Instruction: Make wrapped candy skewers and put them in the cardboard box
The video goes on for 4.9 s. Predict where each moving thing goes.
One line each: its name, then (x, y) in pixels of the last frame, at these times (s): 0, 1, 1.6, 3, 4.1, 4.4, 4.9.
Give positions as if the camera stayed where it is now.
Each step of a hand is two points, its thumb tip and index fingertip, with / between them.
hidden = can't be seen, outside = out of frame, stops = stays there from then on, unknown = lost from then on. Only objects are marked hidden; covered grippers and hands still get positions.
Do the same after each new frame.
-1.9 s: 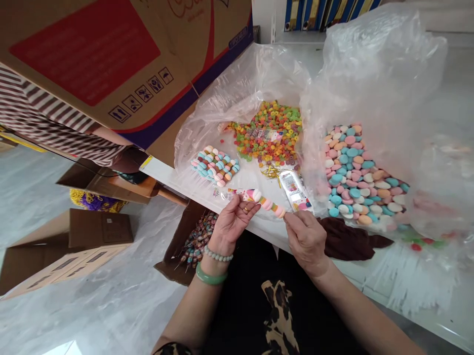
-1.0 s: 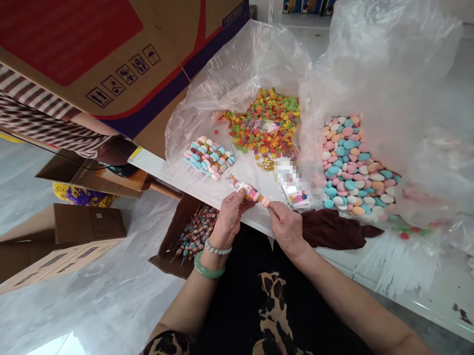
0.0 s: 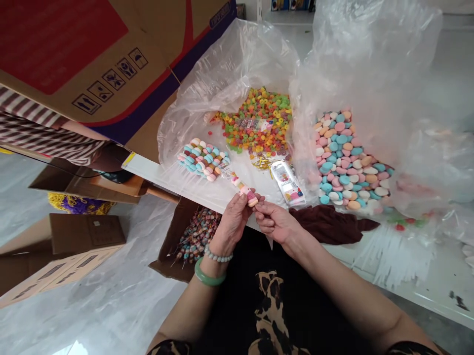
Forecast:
pink and white candy skewer: (244, 190) (242, 195) (240, 196) (236, 191) (242, 185) (238, 183) (229, 180)
clear printed candy wrapper: (240, 185) (240, 194) (240, 196) (236, 191) (242, 185) (238, 183) (229, 180)
left hand: (246, 194)/(252, 193) (242, 190)/(243, 188) (237, 189)/(234, 188) (256, 198)/(257, 197) (247, 199)/(252, 211) (236, 199)/(237, 205) (231, 194)/(230, 201)
right hand: (254, 208)/(255, 207) (251, 211)/(252, 211) (259, 208)/(259, 213) (262, 208)/(253, 206) (240, 192)/(242, 184) (262, 165)/(260, 170) (288, 157)/(282, 155)

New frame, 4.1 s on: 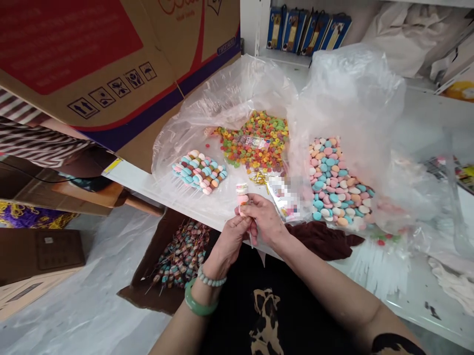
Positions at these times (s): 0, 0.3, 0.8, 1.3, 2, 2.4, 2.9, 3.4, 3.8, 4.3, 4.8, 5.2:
pink and white candy skewer: (243, 201) (238, 198) (230, 195) (239, 196) (251, 199) (251, 200) (250, 201) (269, 239) (253, 237) (236, 235) (140, 281) hidden
clear printed candy wrapper: (243, 201) (238, 198) (230, 195) (239, 196) (251, 199) (251, 200) (250, 201) (269, 239) (253, 237) (236, 235) (140, 281) hidden
gold twist tie: hidden hidden hidden (295, 167) (249, 212) (247, 213) (247, 214) hidden hidden hidden hidden hidden
left hand: (249, 215)/(252, 227) (236, 214)/(235, 221) (231, 209)/(229, 217) (238, 211)/(236, 218) (251, 212)/(248, 219) (249, 213)/(248, 219) (247, 212)/(245, 220) (252, 235)/(247, 244) (234, 226)/(239, 229) (240, 246)/(237, 254) (180, 269)/(182, 261) (223, 235)/(226, 236)
right hand: (242, 208)/(242, 200) (261, 182)/(258, 186) (285, 175)/(278, 173) (295, 171)/(293, 173) (253, 211)/(253, 219) (252, 213)/(247, 218) (251, 216)/(248, 212) (251, 243)/(255, 247) (240, 220)/(243, 230) (234, 237)/(240, 245) (250, 206)/(248, 208) (261, 144)/(259, 133)

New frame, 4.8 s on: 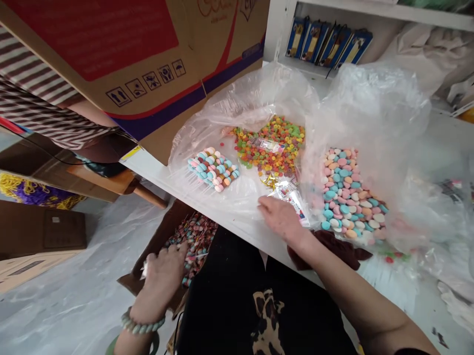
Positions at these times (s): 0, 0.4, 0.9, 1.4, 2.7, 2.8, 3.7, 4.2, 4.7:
clear printed candy wrapper: (270, 146) (264, 142) (254, 179) (231, 205) (209, 208) (202, 209) (168, 205) (222, 205) (226, 201)
blue and white candy skewer: hidden hidden hidden hidden hidden hidden (232, 178) (240, 153) (231, 151)
left hand: (185, 261)/(187, 254) (232, 232)/(234, 233) (255, 207)/(257, 202) (243, 214)/(243, 217) (220, 211)/(222, 214) (214, 210)/(215, 213) (185, 205)/(181, 206) (231, 208)/(229, 204) (233, 204)/(232, 204)
right hand: (261, 206)/(258, 208) (275, 147)/(274, 136) (262, 180)/(261, 182) (247, 216)/(248, 217) (226, 210)/(232, 220) (219, 211)/(226, 220) (223, 197)/(228, 202) (245, 173)/(244, 172) (237, 168)/(239, 168)

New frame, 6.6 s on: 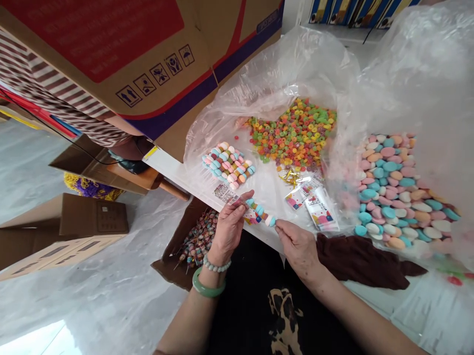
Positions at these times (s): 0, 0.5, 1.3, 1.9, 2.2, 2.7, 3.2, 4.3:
clear printed candy wrapper: (233, 201) (246, 202) (228, 200) (236, 203) (238, 198) (242, 203) (247, 205) (244, 208)
blue and white candy skewer: (261, 212) (258, 220) (272, 217) (275, 217) (270, 219) (268, 223) (268, 220) (266, 219)
left hand: (245, 206)/(246, 203) (257, 206)/(254, 200) (234, 198)/(236, 200) (242, 199)/(245, 202) (248, 200)/(247, 201) (255, 205)/(257, 207) (259, 208)/(262, 212) (266, 214)/(267, 214)
right hand: (280, 228)/(272, 227) (271, 228)/(267, 234) (291, 240)/(287, 241) (300, 238)/(290, 239) (292, 238)/(285, 240) (281, 241)/(283, 244) (287, 237)/(280, 241) (285, 236)/(278, 241)

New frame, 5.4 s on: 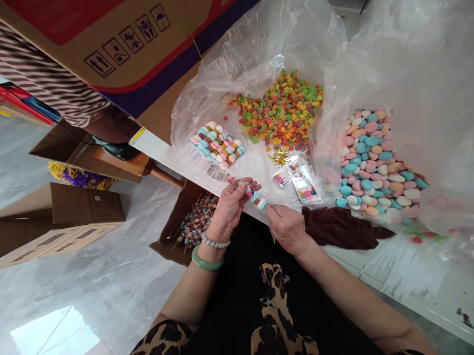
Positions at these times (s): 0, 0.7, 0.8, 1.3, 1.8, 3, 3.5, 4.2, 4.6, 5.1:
clear printed candy wrapper: (227, 180) (229, 181) (231, 180) (233, 186) (230, 183) (229, 185) (238, 179) (237, 179) (228, 179) (236, 179)
left hand: (248, 183)/(251, 181) (246, 183)/(252, 184) (248, 185)/(255, 186) (253, 189)/(256, 190) (244, 184)/(251, 184) (236, 177)/(244, 183) (254, 182)/(256, 189) (247, 182)/(250, 186) (241, 182)/(244, 185) (251, 185)/(251, 191)
right hand: (271, 211)/(265, 215) (267, 211)/(267, 213) (269, 214)/(269, 214) (272, 209)/(266, 214) (269, 211)/(265, 214) (272, 209)/(270, 214) (268, 212)/(266, 218) (276, 208)/(272, 211) (278, 207)/(274, 212) (281, 206)/(277, 214)

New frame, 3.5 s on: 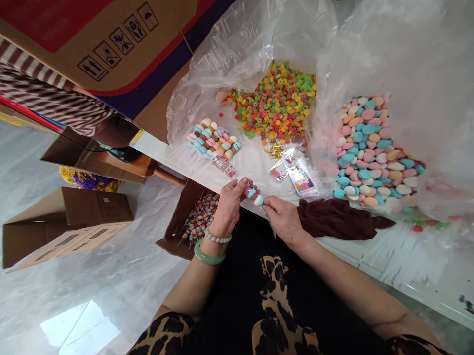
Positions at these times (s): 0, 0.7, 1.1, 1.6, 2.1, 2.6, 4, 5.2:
clear printed candy wrapper: (233, 175) (232, 174) (224, 175) (231, 174) (231, 173) (233, 172) (246, 179) (245, 179)
blue and white candy skewer: (253, 193) (256, 189) (256, 191) (258, 189) (256, 187) (257, 190) (266, 171) (263, 173)
left hand: (249, 177)/(252, 183) (242, 177)/(246, 180) (236, 177)/(240, 180) (246, 180)/(247, 186) (253, 180)/(254, 179) (243, 174)/(256, 178) (258, 178)/(260, 180) (259, 182)/(258, 182)
right hand: (264, 206)/(263, 212) (273, 201)/(269, 204) (274, 200)/(271, 206) (277, 200)/(274, 208) (267, 202)/(267, 207) (267, 203)/(270, 207) (271, 190)/(275, 192) (270, 192)/(273, 195)

